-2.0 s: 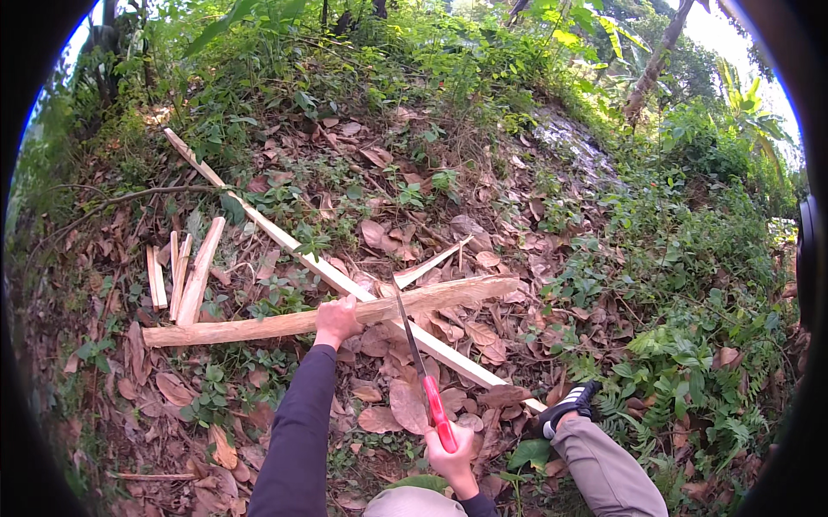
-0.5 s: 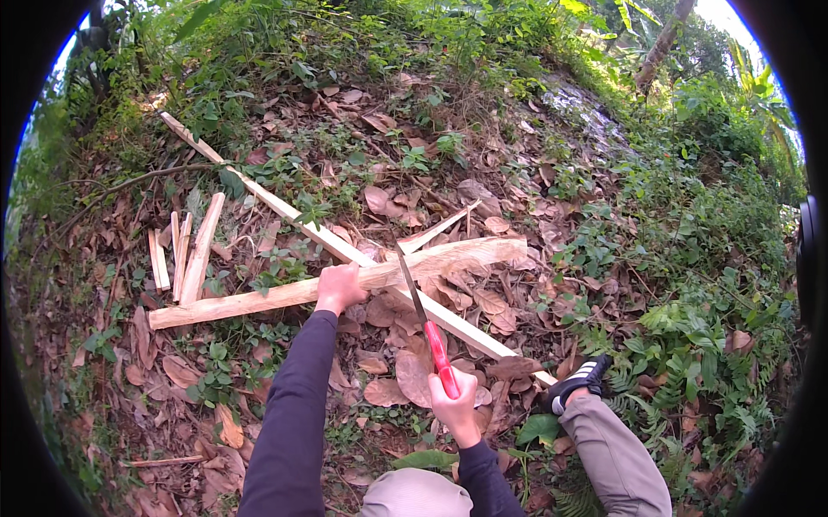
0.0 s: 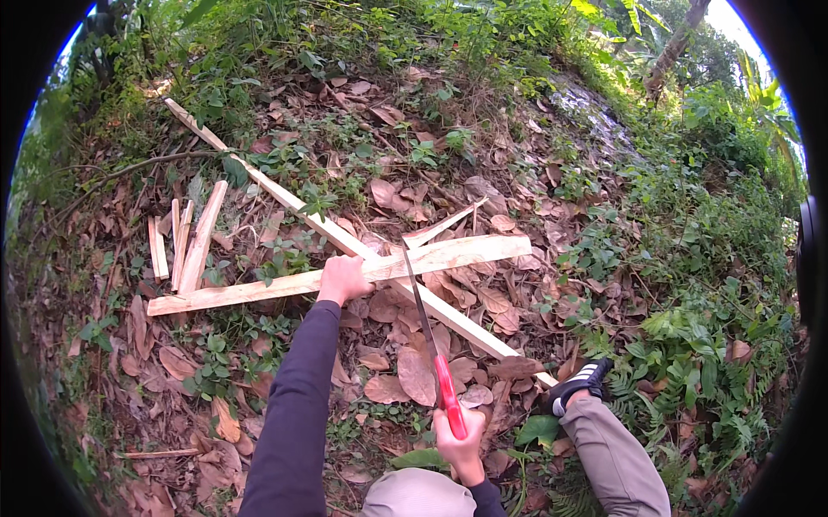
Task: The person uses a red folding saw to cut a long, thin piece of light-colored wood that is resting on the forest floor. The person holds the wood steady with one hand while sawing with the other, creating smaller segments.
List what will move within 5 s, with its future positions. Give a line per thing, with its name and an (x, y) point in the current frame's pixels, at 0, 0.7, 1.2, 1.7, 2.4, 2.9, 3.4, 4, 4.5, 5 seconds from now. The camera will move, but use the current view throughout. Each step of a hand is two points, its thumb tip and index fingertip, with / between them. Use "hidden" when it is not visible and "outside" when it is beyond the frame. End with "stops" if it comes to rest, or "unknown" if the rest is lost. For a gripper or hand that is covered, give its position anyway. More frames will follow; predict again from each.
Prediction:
red-handled folding saw: (437, 355) (431, 366) (432, 315) (425, 310) (431, 356) (432, 320) (432, 310) (428, 335) (434, 341) (428, 304)
left hand: (369, 282)/(357, 268) (371, 282)/(361, 265) (360, 279)/(359, 265) (359, 280)/(356, 266) (361, 280)/(359, 266) (359, 275)/(358, 263) (357, 280)/(354, 268) (357, 258)/(348, 267) stops
right hand: (437, 397)/(443, 409) (434, 417)/(438, 427) (436, 373)/(443, 388) (427, 367)/(436, 382) (435, 418)/(443, 431) (433, 381)/(439, 394) (436, 367)/(444, 382) (427, 389)/(435, 401) (432, 392)/(437, 404) (432, 360)/(439, 375)

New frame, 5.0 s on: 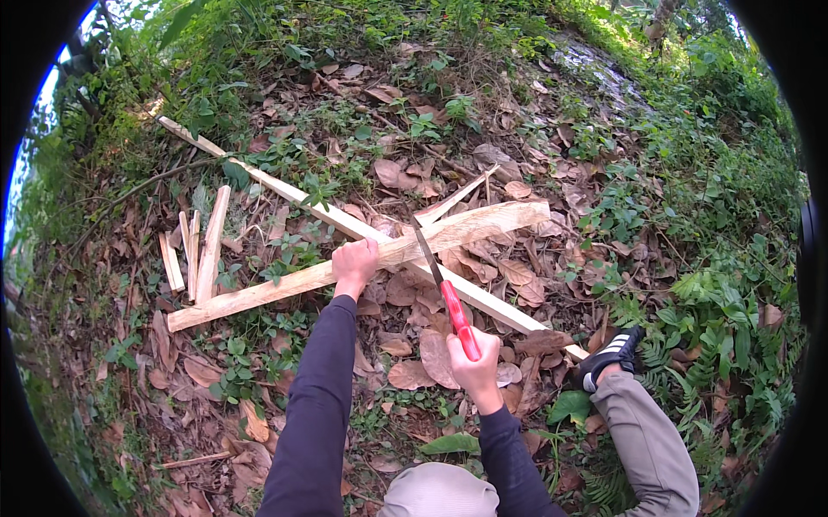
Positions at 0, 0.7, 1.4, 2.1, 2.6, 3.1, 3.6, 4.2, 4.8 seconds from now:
red-handled folding saw: (444, 283) (459, 344) (451, 346) (452, 315) (465, 344) (450, 319) (459, 360) (463, 341) (447, 317)
right hand: (453, 342)/(461, 357) (461, 401)/(467, 411) (452, 402)/(456, 410) (457, 376)/(462, 387) (468, 394)/(475, 402) (461, 371)/(462, 387) (461, 409)/(465, 418) (464, 383)/(464, 390) (456, 369)/(460, 375)

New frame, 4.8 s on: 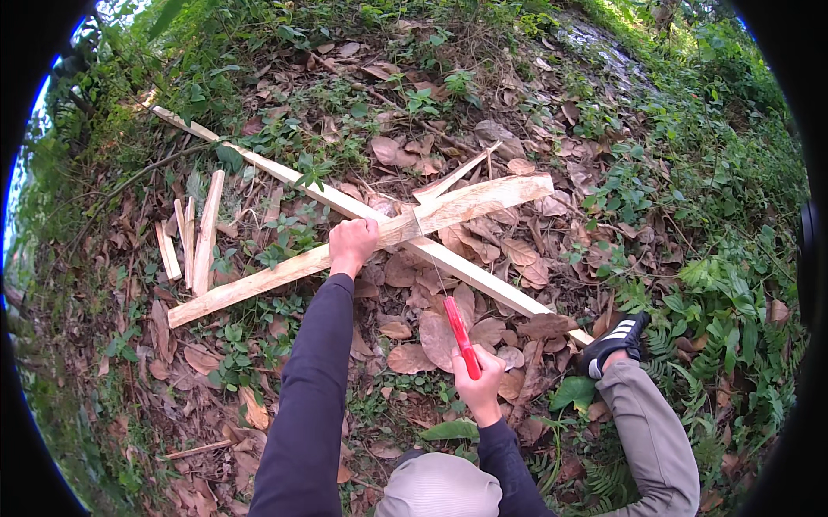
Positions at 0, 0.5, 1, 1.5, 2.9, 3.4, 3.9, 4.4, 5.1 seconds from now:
red-handled folding saw: (448, 299) (459, 298) (498, 301) (492, 301) (465, 306) (463, 300) (467, 288) (477, 303) (449, 277)
left hand: (368, 214)/(363, 228) (371, 214)/(364, 228) (392, 237)/(371, 226) (357, 243)/(358, 229) (373, 231)/(370, 227) stops
right hand: (457, 354)/(462, 360) (468, 357)/(476, 367) (499, 356)/(507, 366) (496, 362)/(507, 368) (473, 368)/(478, 373) (472, 362)/(477, 370) (482, 359)/(485, 373) (494, 361)/(498, 387) (467, 344)/(475, 368)

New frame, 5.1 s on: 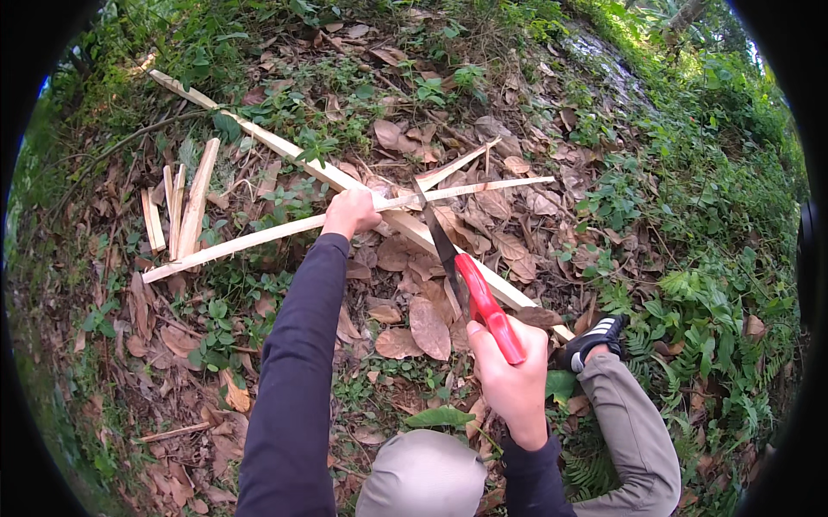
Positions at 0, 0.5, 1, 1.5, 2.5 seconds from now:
right hand: (475, 327)/(481, 351) (482, 326)/(485, 349) (473, 306)/(473, 317) (487, 323)/(486, 337) (476, 306)/(477, 319)

